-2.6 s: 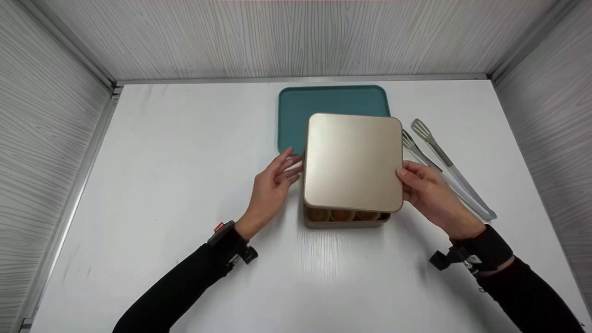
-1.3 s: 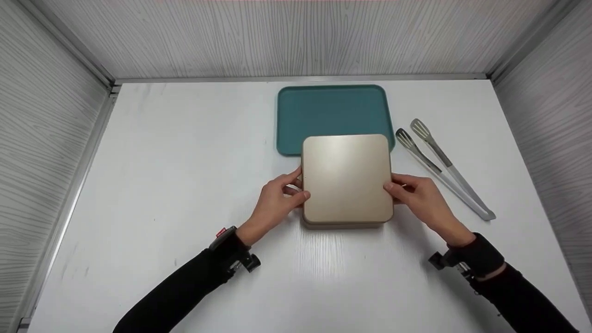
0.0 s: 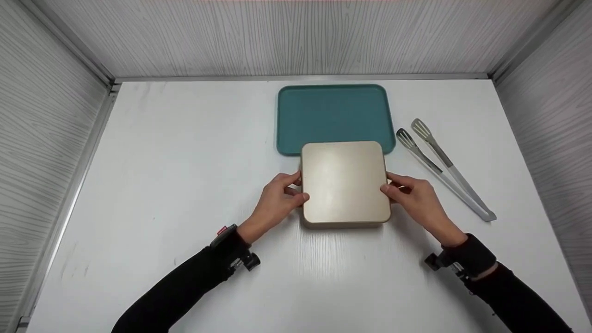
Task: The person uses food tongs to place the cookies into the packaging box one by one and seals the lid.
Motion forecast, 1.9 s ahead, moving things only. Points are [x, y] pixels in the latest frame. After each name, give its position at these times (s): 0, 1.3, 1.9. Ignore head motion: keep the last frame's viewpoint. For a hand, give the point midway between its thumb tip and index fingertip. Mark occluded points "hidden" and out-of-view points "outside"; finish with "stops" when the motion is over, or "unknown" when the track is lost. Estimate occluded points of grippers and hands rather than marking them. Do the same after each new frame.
left hand: [301, 179] [328, 161] [328, 163]
right hand: [379, 176] [358, 156] [356, 158]

